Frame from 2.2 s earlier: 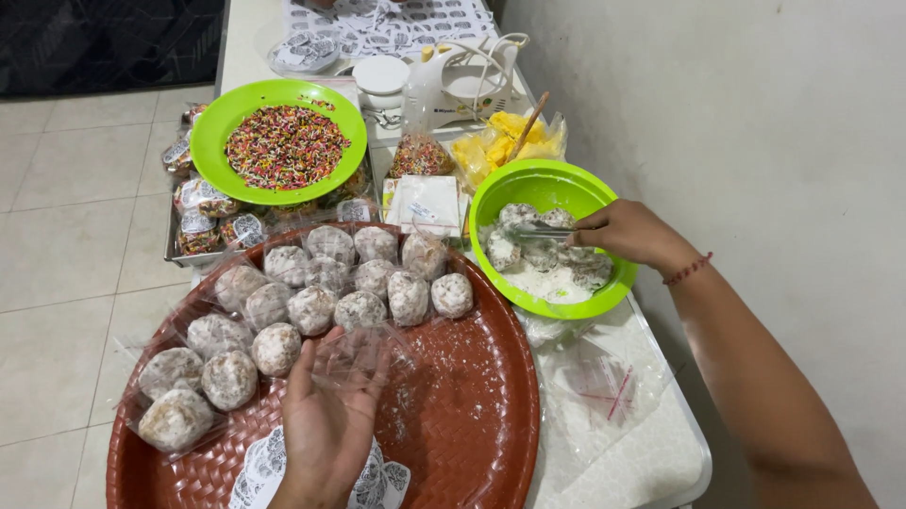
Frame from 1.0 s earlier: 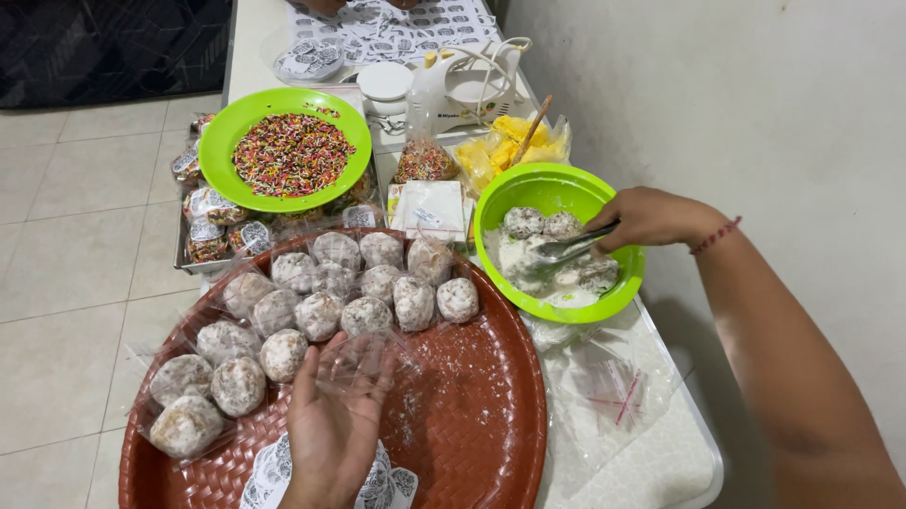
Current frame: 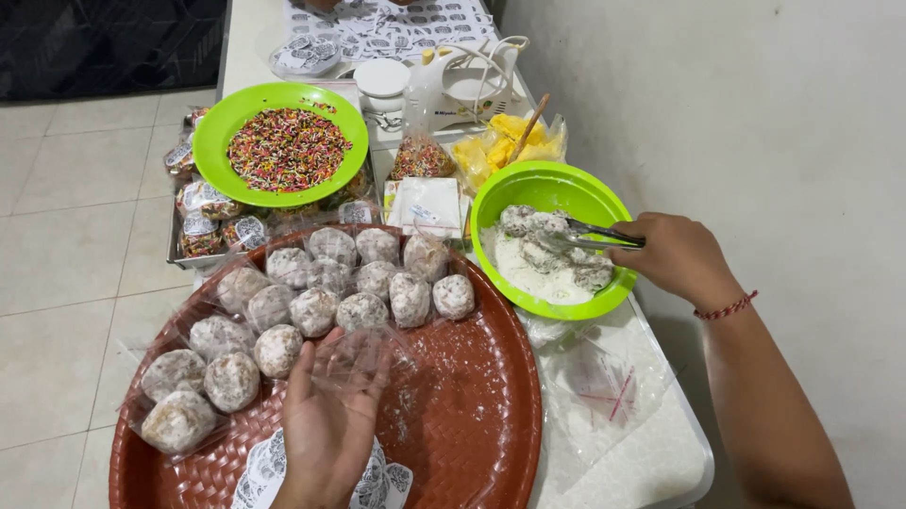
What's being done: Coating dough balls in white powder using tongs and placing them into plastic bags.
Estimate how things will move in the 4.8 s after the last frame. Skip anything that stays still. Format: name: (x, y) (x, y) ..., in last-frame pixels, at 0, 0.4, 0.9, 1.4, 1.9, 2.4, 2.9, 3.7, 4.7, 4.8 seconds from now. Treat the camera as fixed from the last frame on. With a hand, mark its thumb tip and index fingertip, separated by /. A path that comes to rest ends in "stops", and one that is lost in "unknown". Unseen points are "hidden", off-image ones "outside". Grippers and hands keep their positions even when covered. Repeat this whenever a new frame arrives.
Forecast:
metal tongs: (587, 236) (584, 245) (577, 251) (592, 245) (600, 245) (584, 252) (561, 258) (579, 256) stops
powdered dough ball: (546, 229) (546, 226) (534, 229) (545, 208) (555, 204) (537, 213) (518, 214) (537, 211) (526, 213) (529, 214)
clear plastic bag: (360, 361) (360, 360) (359, 360) (359, 359) (359, 355) (354, 357) (350, 353) (340, 350) stops
right hand: (612, 252)/(612, 233) (603, 261)/(611, 239) (592, 275)/(597, 243) (603, 270)/(612, 243) (613, 274)/(623, 250) (594, 277)/(603, 254) (570, 282)/(579, 258) (584, 277)/(596, 259) stops

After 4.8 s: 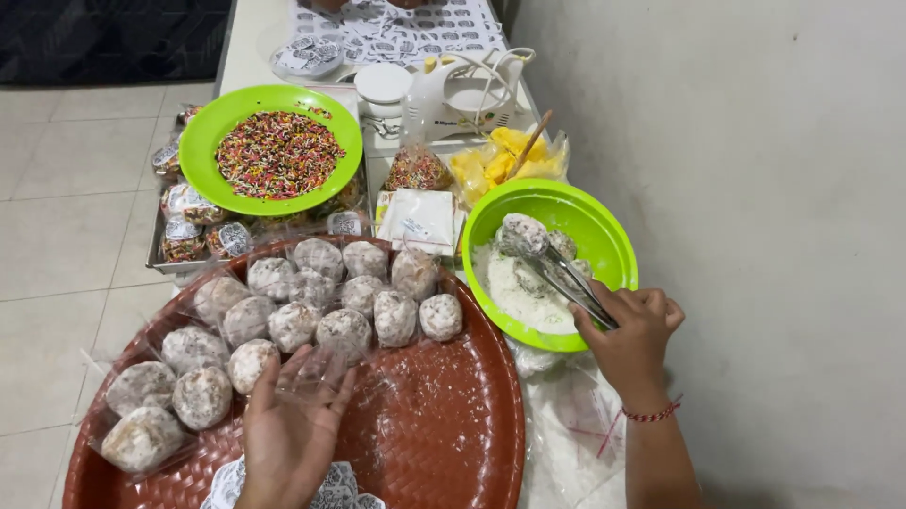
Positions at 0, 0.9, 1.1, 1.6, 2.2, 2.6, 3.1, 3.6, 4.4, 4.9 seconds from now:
metal tongs: (571, 283) (583, 282) (590, 283) (589, 282) (588, 296) (586, 296) (589, 291) stops
powdered dough ball: (524, 235) (539, 230) (546, 229) (544, 234) (538, 264) (533, 262) (534, 252) (540, 243) stops
clear plastic bag: (316, 376) (312, 379) (305, 372) (407, 258) (490, 233) (493, 241) (491, 239) (503, 237) (515, 251) (527, 248)
left hand: (270, 356)/(303, 349) (264, 360)/(301, 352) (252, 359)/(289, 350) (366, 223)/(393, 224) (443, 204)/(455, 201) (454, 207)/(457, 203) (454, 202)/(457, 200) (477, 208)/(474, 197) (516, 211)/(481, 201) (533, 261)/(536, 210)
right hand: (575, 308)/(588, 289) (588, 307)/(600, 289) (595, 306)/(609, 289) (597, 313)/(607, 291) (606, 321)/(607, 295) (602, 322)/(603, 294) (601, 323)/(613, 289) (604, 315)/(619, 283) (607, 319)/(619, 286) (609, 319)/(612, 290)

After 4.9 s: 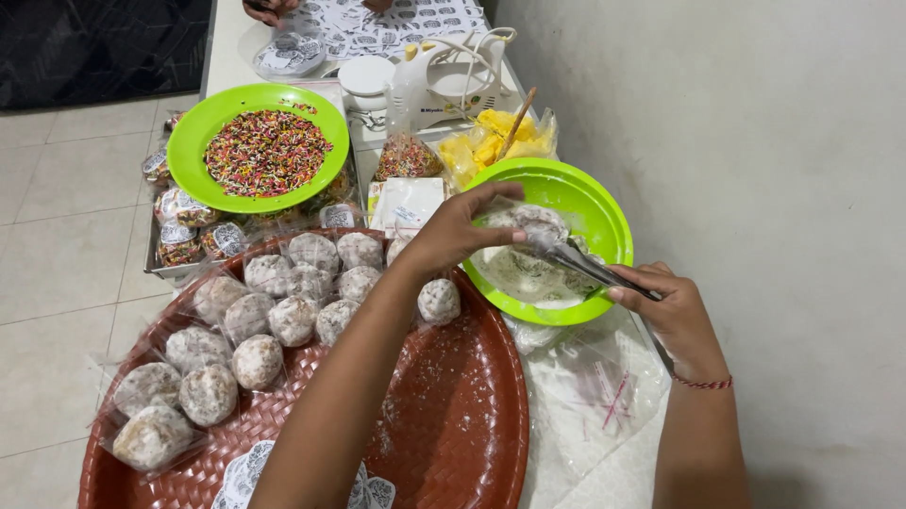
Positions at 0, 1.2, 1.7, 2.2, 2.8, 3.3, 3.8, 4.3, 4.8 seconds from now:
metal tongs: (592, 267) (596, 263) (597, 264) (613, 245) (590, 254) (585, 259) (579, 266) (542, 273) (545, 275)
powdered dough ball: (535, 226) (511, 224) (505, 226) (458, 194) (227, 347) (302, 362) stops
clear plastic bag: (518, 226) (520, 226) (516, 227) (470, 194) (227, 341) (302, 359) (303, 367) stops
left hand: (526, 239)/(525, 188) (519, 216)/(517, 206) (526, 218)/(518, 205) (474, 184)/(460, 171) (224, 362)/(226, 305) (303, 373)/(290, 359) (292, 357)/(255, 323) (269, 351)/(243, 322) (255, 350)/(237, 322)
right hand: (607, 293)/(609, 264) (611, 291)/(611, 261) (610, 291)/(613, 261) (616, 274)/(637, 246) (602, 283)/(615, 261) (593, 287)/(606, 262) (586, 293)/(603, 268) (551, 296)/(573, 269) (595, 300)/(606, 263)

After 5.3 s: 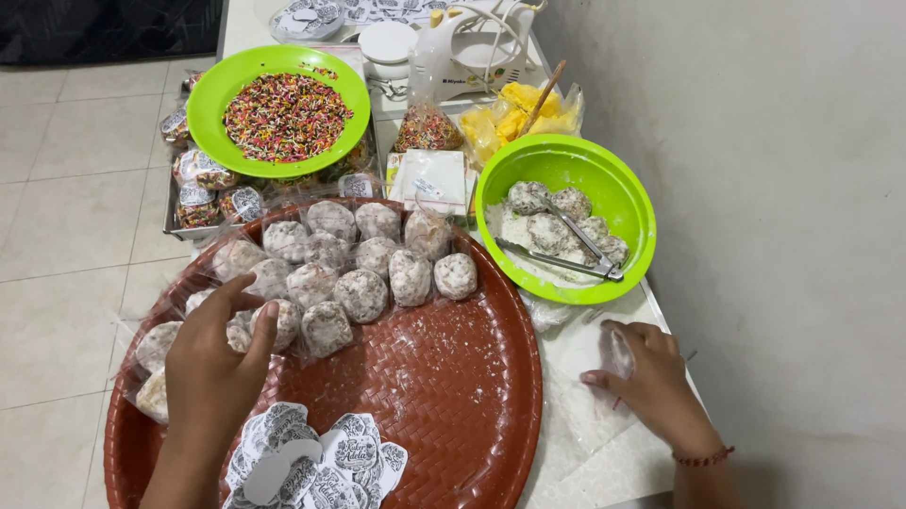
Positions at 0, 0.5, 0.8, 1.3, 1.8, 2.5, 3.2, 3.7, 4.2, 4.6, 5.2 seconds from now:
clear plastic bag: (606, 359) (603, 364) (634, 381) (464, 392) (442, 366) (435, 373) (431, 368) (434, 375) (433, 381) (435, 362) (433, 353)
left hand: (274, 311)/(251, 278) (281, 311)/(258, 274) (294, 322)/(271, 270) (456, 419)/(449, 342) (427, 389)/(417, 335) (432, 387)/(439, 387) (421, 383)/(422, 369) (427, 389)/(425, 375) (435, 392)/(436, 363) (434, 401)/(450, 364) (452, 407)/(464, 369)
right hand: (585, 376)/(606, 324) (631, 353)/(620, 344) (684, 357)/(673, 349) (493, 383)/(481, 369) (470, 357)/(468, 353) (453, 387)/(454, 338) (459, 399)/(435, 385) (444, 411)/(429, 382) (436, 427)/(425, 399) (440, 416)/(435, 409) (453, 415)/(442, 387)

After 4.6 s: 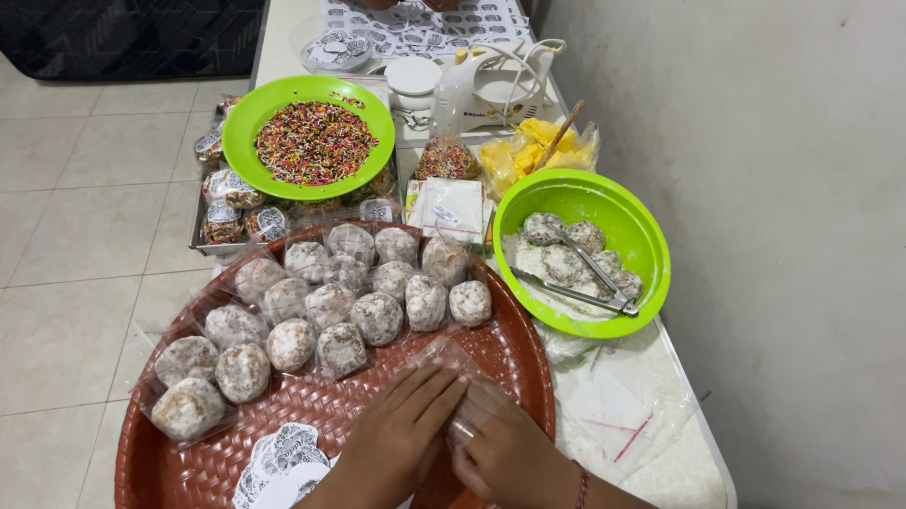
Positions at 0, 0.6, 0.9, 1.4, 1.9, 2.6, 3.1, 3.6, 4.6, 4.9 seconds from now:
metal tongs: (583, 280) (583, 280) (583, 280) (583, 280) (583, 280) (583, 280) (583, 280) (583, 280) (570, 248) (588, 230)
clear plastic bag: (450, 379) (448, 370) (442, 371) (453, 379) (474, 382) (452, 394) (407, 362) (380, 347) (350, 337) (348, 339)
left hand: (445, 419)/(464, 383) (464, 426)/(478, 388) (475, 430)/(487, 397) (482, 436)/(491, 405) (445, 411)/(400, 328) (432, 382)/(432, 362) (364, 341)/(381, 334) (327, 328)/(349, 325) (309, 321)/(329, 320) (308, 322)/(330, 319)
right hand: (452, 435)/(447, 427) (464, 435)/(453, 406) (471, 440)/(464, 421) (462, 437)/(454, 413) (451, 421)/(440, 366) (439, 449)/(425, 392) (473, 411)/(459, 364) (632, 327)/(637, 274) (590, 280)/(591, 216) (611, 258)/(614, 217)

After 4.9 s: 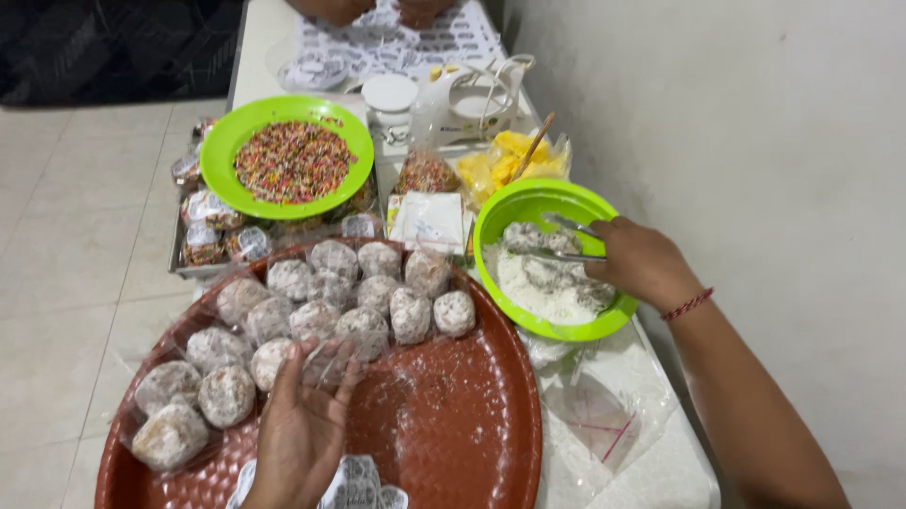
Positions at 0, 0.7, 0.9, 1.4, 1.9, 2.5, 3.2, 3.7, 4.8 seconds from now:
metal tongs: (566, 242) (558, 282) (548, 278) (542, 253) (524, 261) (566, 225) (577, 233) (541, 271) (579, 278)
powdered dough ball: (545, 269) (542, 273) (539, 277) (536, 268) (523, 265) (542, 269) stops
powdered dough ball: (522, 238) (522, 238) (522, 238) (522, 238) (522, 238) (522, 238) (506, 258) (504, 257) (520, 241)
right hand: (589, 269)/(590, 228) (588, 295)/(569, 268) (581, 278)/(563, 269) (568, 276)/(558, 242) (547, 276)/(550, 271) (580, 245)/(580, 221) (605, 247)/(594, 238) (562, 287)/(558, 261) (591, 300)/(618, 295)

